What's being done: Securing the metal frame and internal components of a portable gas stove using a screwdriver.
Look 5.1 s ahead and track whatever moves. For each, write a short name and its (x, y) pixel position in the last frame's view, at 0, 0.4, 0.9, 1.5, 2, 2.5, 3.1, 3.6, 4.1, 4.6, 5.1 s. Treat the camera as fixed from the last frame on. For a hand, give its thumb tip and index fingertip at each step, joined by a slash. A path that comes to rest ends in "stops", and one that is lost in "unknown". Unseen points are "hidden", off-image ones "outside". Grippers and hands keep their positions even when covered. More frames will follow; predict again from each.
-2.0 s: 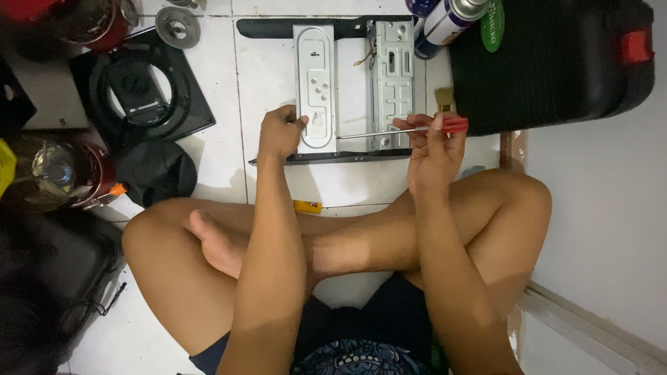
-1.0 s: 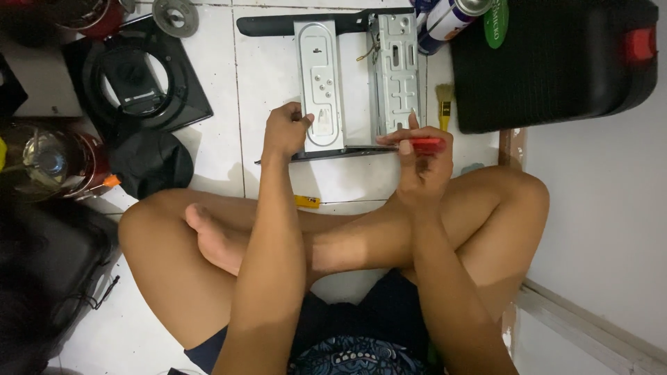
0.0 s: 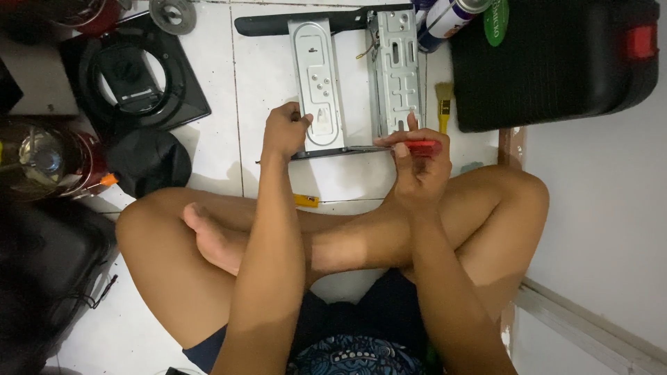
red-handled screwdriver: (402, 148) (401, 147) (402, 147) (404, 145) (400, 147) (397, 147) (398, 147) (391, 149) (376, 148) (362, 157) (363, 153)
right hand: (398, 141)/(407, 136) (394, 138)/(403, 133) (399, 138)/(406, 135) (401, 138)/(409, 133) (394, 139)/(402, 136) (391, 138)/(398, 135) (390, 138)/(397, 133) (378, 145)/(393, 141) (373, 147)/(379, 135) (359, 155)/(371, 147) (376, 146)/(381, 147)

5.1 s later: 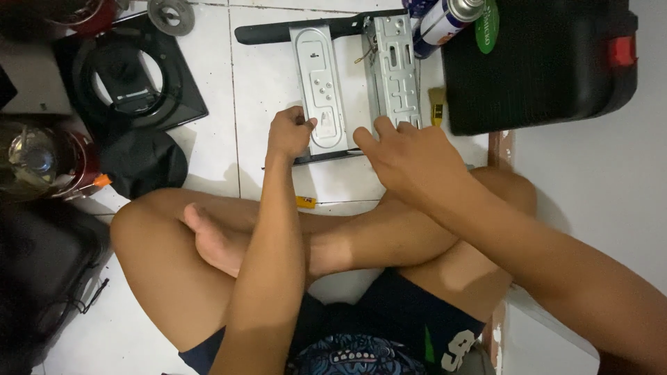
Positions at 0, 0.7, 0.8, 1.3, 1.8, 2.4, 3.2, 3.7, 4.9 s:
right hand: (375, 146)/(380, 147) (372, 150)/(385, 151) (369, 151)/(385, 144) (367, 150)/(384, 148) (381, 155)/(379, 154) (379, 163)/(380, 161) (379, 162)/(379, 140) (364, 137)/(368, 124) (360, 159)/(366, 145)

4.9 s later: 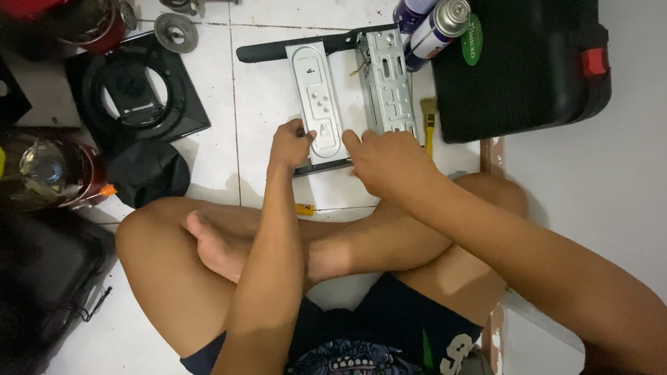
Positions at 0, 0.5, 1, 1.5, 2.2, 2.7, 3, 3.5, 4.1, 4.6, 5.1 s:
red-handled screwdriver: (356, 161) (359, 152) (400, 126) (395, 129) (400, 117) (392, 123) (390, 123) (383, 127) (379, 131) (374, 169) (366, 167)
left hand: (313, 132)/(311, 130) (313, 134)/(310, 130) (312, 135)/(305, 130) (300, 133)/(290, 127) (169, 102)/(164, 97) (161, 93)/(161, 97) (155, 96)/(164, 96) (161, 98)/(165, 84) (160, 93)/(160, 76) (278, 114)/(280, 103) (287, 129)/(293, 121)
right hand: (358, 166)/(364, 153) (370, 150)/(376, 151) (407, 128)/(411, 122) (416, 140)/(409, 138) (424, 128)/(414, 129) (416, 130)/(406, 130) (413, 134)/(404, 132) (406, 135)/(398, 134) (402, 138)/(393, 135) (383, 179)/(376, 163) (374, 177)/(370, 162)

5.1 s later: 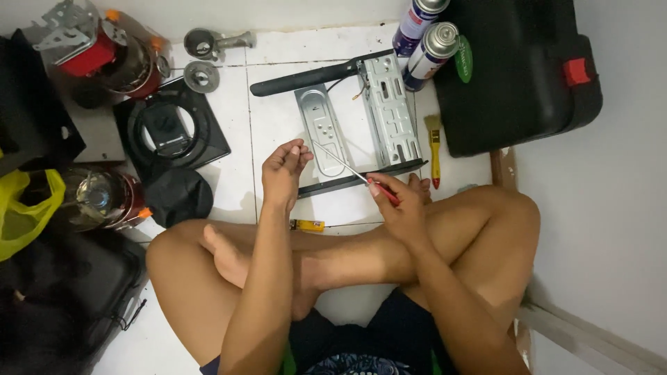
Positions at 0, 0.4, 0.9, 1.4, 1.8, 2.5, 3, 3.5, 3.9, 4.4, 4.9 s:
red-handled screwdriver: (363, 178) (356, 182) (355, 181) (356, 180) (347, 182) (349, 181) (352, 181) (355, 173) (359, 168) (353, 167) (379, 178)
left hand: (294, 148)/(300, 141) (290, 144)/(297, 142) (292, 140)/(301, 140) (298, 141)/(304, 142) (294, 140)/(303, 139) (298, 142)/(304, 141) (300, 144)/(310, 147) (307, 161)/(308, 167) (314, 171)/(313, 170) (317, 169)/(318, 171) (319, 168)/(322, 169)
right hand: (370, 187)/(367, 173) (368, 191)/(362, 180) (366, 190)/(361, 178) (368, 186)/(362, 175) (357, 194)/(354, 178) (366, 191)/(357, 185) (360, 194)/(356, 184) (365, 185)/(361, 181) (363, 182)/(360, 183) (357, 180)/(356, 181) (380, 185)/(385, 163)

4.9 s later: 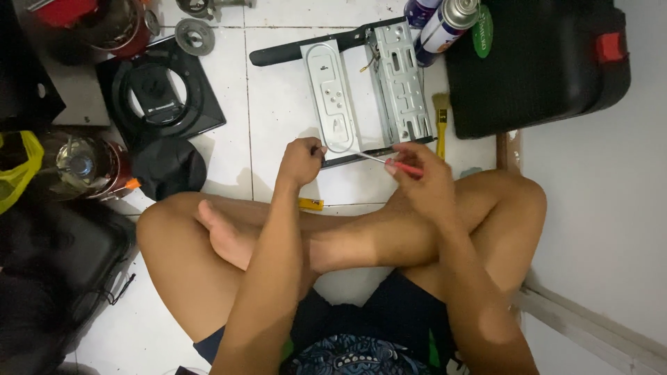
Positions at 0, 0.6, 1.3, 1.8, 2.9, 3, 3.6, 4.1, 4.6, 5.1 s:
red-handled screwdriver: (388, 162) (374, 141) (368, 149) (365, 150) (376, 145) (375, 146) (372, 149) (393, 134) (390, 135) (386, 135)
left hand: (320, 150)/(323, 151) (321, 149)/(323, 155) (322, 149)/(324, 155) (322, 149)/(324, 155) (322, 148)/(324, 154) (322, 148)/(324, 155) (320, 150)/(324, 155) (322, 150)/(316, 137) (320, 134)/(327, 141) (322, 139)/(329, 145)
right hand: (388, 170)/(394, 147) (374, 137)/(385, 127) (363, 146)/(377, 136) (361, 147)/(373, 137) (380, 139)/(389, 133) (376, 141)/(386, 133) (372, 143)/(385, 135) (412, 123)/(416, 120) (414, 124)/(417, 121) (405, 125)/(408, 122)

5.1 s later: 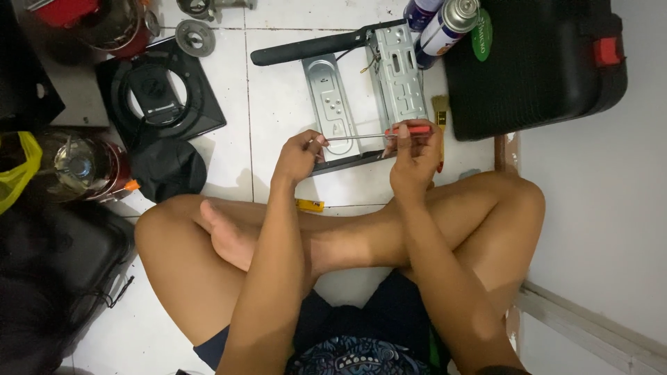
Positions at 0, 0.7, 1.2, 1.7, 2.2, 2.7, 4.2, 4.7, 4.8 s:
red-handled screwdriver: (386, 134) (383, 135) (388, 136) (393, 141) (377, 151) (372, 153) (366, 157) (358, 158) (352, 157)
left hand: (320, 138)/(327, 145) (319, 136)/(327, 142) (316, 134)/(319, 133) (321, 149)/(323, 145) stops
right hand: (405, 125)/(408, 122) (404, 128)/(406, 121) (409, 128)/(412, 122) (412, 133)/(416, 127) (382, 147)/(388, 140) (374, 149)/(383, 141) (363, 154)/(374, 149) (349, 156)/(361, 145) (349, 161)/(352, 150)

